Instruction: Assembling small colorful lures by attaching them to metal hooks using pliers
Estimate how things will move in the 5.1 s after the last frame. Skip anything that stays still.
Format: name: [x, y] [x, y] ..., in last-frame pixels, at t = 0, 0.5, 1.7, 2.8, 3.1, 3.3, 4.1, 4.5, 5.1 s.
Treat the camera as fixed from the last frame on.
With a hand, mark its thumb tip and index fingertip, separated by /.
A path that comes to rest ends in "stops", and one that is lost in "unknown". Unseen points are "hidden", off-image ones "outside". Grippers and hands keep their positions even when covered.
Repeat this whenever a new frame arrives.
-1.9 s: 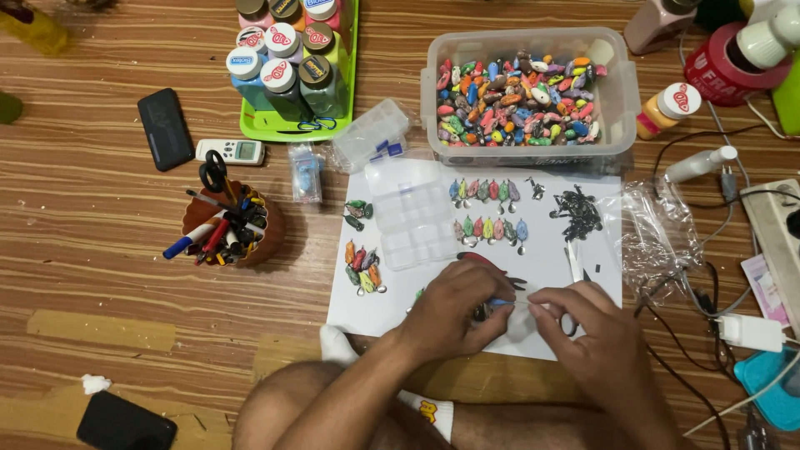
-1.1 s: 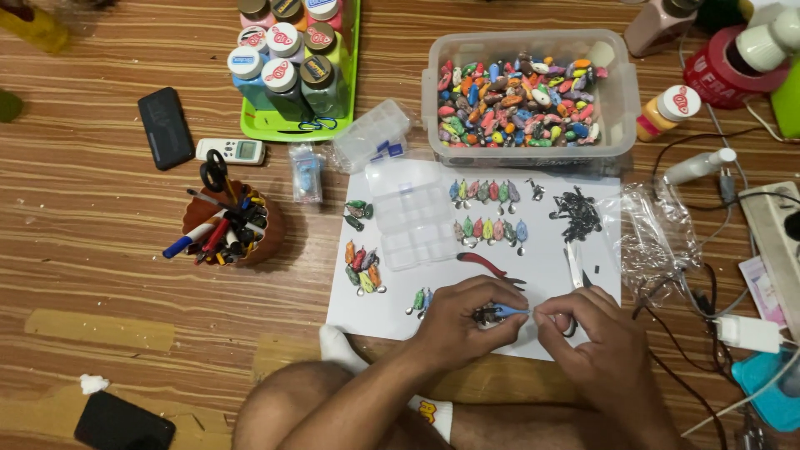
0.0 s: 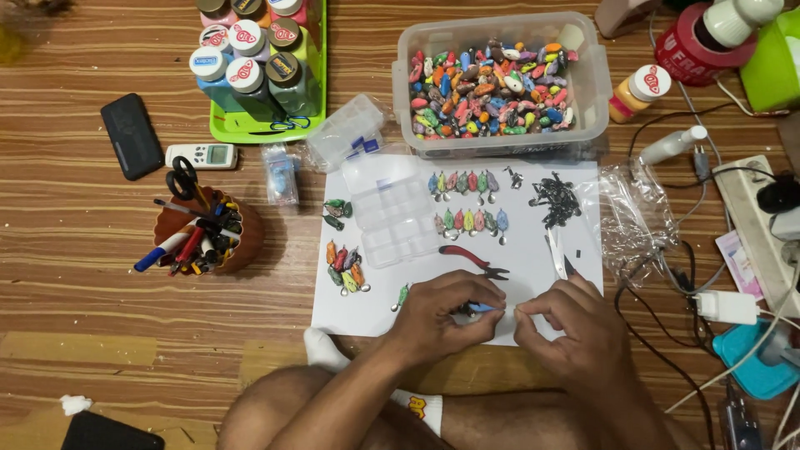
light blue fishing lure: [481, 307] [478, 306] [509, 286] [514, 291] [507, 302] [501, 302] [503, 313] [505, 305] [506, 299]
left hand: [495, 319]/[498, 306] [494, 319]/[492, 306] [487, 297]/[488, 291] [488, 299]/[491, 296] [488, 306]/[491, 284] [495, 297]/[509, 286] [496, 304]/[500, 298] [503, 305]/[503, 297] [501, 300]/[505, 297]
right hand: [521, 320]/[529, 321] [535, 328]/[543, 326] [515, 305]/[511, 282] [547, 296]/[549, 289] [532, 303]/[531, 288] [522, 306]/[522, 295] [520, 312]/[518, 301] [522, 309]/[525, 298] [519, 302]/[523, 291]

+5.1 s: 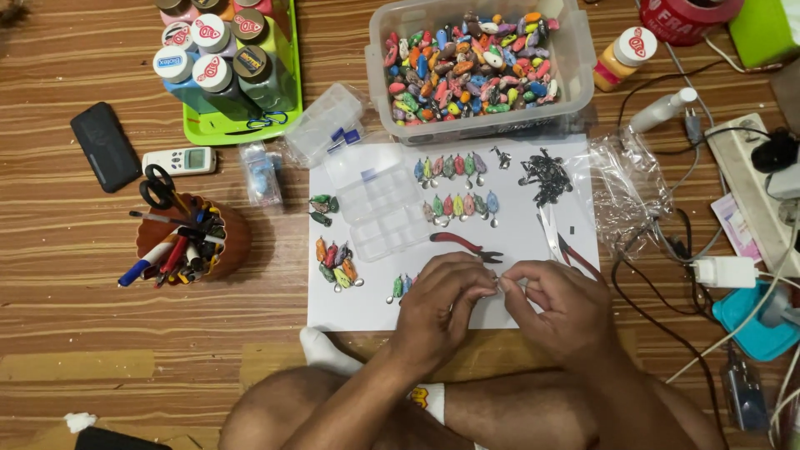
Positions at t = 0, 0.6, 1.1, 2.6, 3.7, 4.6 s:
light blue fishing lure: [492, 288] [489, 287] [491, 289] [470, 262] [488, 287] [483, 289]
left hand: [487, 290]/[490, 286] [490, 288]/[486, 278] [495, 293]/[465, 281] [466, 261]/[449, 242] [477, 300]/[489, 282] [470, 302]/[481, 279]
right hand: [507, 290]/[511, 278] [511, 279]/[507, 278] [504, 284]/[495, 275] [485, 278]/[485, 271] [507, 303]/[513, 285] [496, 319]/[510, 293]

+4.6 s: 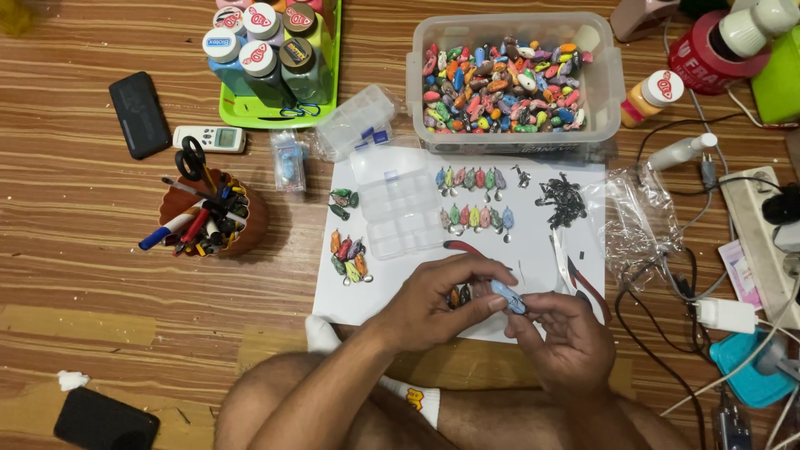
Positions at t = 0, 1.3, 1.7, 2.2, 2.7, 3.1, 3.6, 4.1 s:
light blue fishing lure: [508, 296] [486, 295] [485, 304] [494, 302] [492, 313] [492, 319] [490, 350] [493, 346]
red-handled long-nose pliers: [580, 278] [580, 278] [580, 278] [566, 272] [569, 271] [573, 275] [603, 305] [580, 382]
black-handled steel scissors: [564, 271] [564, 271] [560, 283] [536, 282] [538, 292] stops
left hand: [497, 306]/[510, 285] [496, 319]/[502, 284] [494, 325]/[503, 288] [492, 329]/[497, 255] [492, 337]/[499, 270] [486, 341]/[487, 262] [491, 380]/[506, 347] [494, 381]/[504, 347]
right hand: [513, 328]/[530, 304] [564, 301]/[579, 288] [545, 302]/[573, 291] [544, 299]/[553, 288] [576, 303]/[589, 284] [574, 299]/[595, 288] [604, 326]/[612, 333] [606, 389]/[595, 365]

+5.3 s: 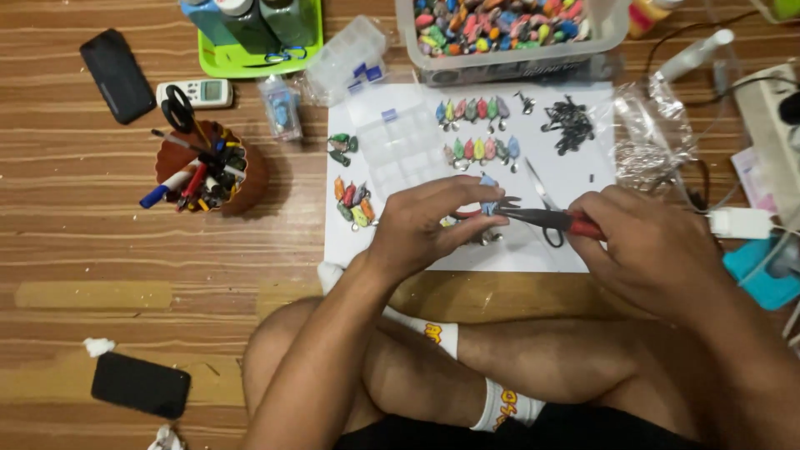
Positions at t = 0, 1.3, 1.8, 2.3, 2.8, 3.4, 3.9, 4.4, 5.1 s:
light blue fishing lure: [489, 195] [479, 204] [479, 214] [482, 219] [478, 218] [479, 226] [502, 262] [510, 274] [491, 249]
red-handled long-nose pliers: [562, 221] [560, 221] [561, 218] [565, 234] [564, 227] [558, 238] [543, 252] [541, 250] [538, 243]
left hand: [496, 224]/[496, 196] [488, 230]/[483, 204] [487, 233]/[484, 214] [492, 244]/[487, 221] [486, 239]/[483, 218] [488, 257]/[485, 229] [497, 286]/[511, 263] [494, 291]/[514, 278] [496, 278]/[498, 246]
right hand: [583, 234]/[585, 220] [584, 216]/[601, 211] [587, 204]/[591, 197] [585, 242]/[589, 223] [576, 212]/[600, 212] [572, 244]/[578, 225] [521, 278]/[529, 265] [552, 256]/[544, 254] [547, 249]/[518, 221]

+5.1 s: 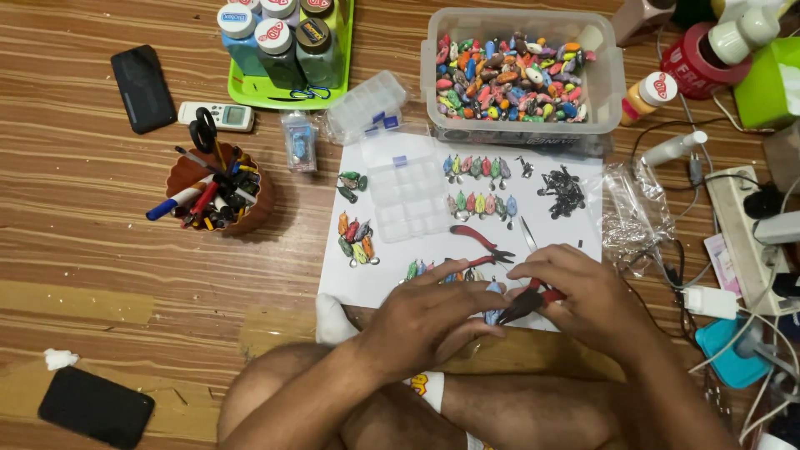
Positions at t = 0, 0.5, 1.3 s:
light blue fishing lure: [494, 304] [485, 299] [487, 269]
red-handled long-nose pliers: [531, 300] [554, 269] [529, 247]
left hand: [497, 332]/[501, 302] [492, 323]/[494, 288] [490, 286]/[494, 249]
right hand: [538, 305]/[513, 276] [542, 277]/[553, 283] [533, 266]/[531, 251]

